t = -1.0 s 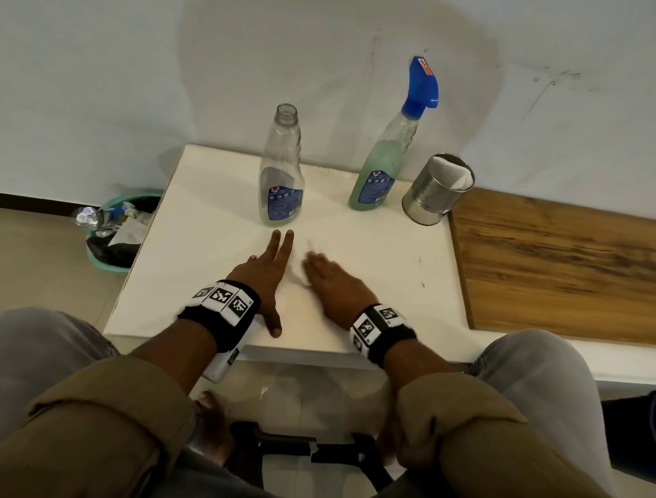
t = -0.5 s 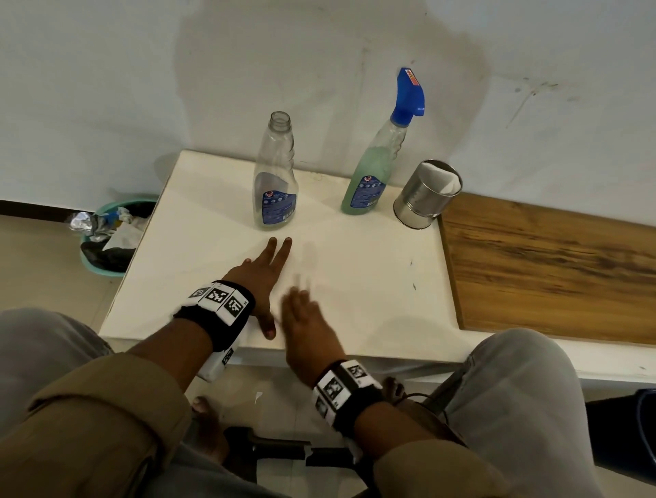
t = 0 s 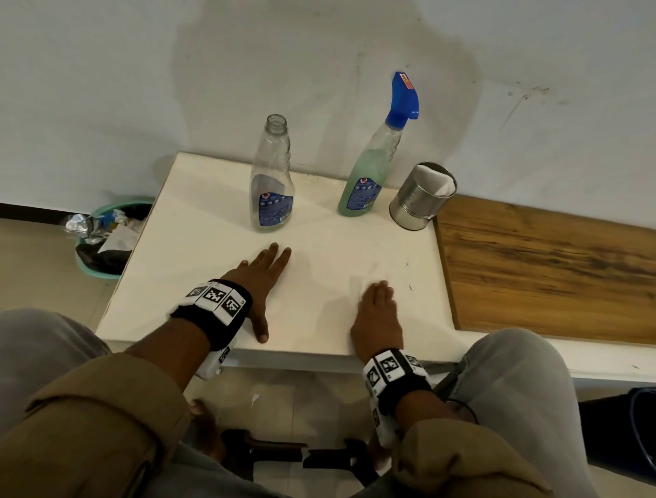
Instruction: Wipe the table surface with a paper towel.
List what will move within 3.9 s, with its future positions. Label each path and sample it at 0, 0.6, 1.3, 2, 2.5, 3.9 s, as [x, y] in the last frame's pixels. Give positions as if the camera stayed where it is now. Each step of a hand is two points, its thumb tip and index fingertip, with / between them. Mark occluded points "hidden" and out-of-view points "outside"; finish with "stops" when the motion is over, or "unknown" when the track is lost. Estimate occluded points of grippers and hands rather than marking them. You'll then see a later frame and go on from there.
white paper towel: [371, 285] [394, 254] [318, 284] [151, 209] hidden hidden
empty clear plastic bottle without cap: [272, 180] [272, 180] [272, 180] [272, 180] [272, 180] [109, 120]
left hand: [262, 340]/[286, 247] [262, 341]/[287, 248] [320, 288]/[320, 245] [126, 187]/[118, 184] [94, 190]/[95, 191] [60, 83]/[49, 55]
right hand: [365, 311]/[374, 282] [393, 267]/[399, 247] [333, 267]/[325, 275] [326, 274]/[322, 268] [333, 286]/[326, 282] [330, 280]/[324, 276]

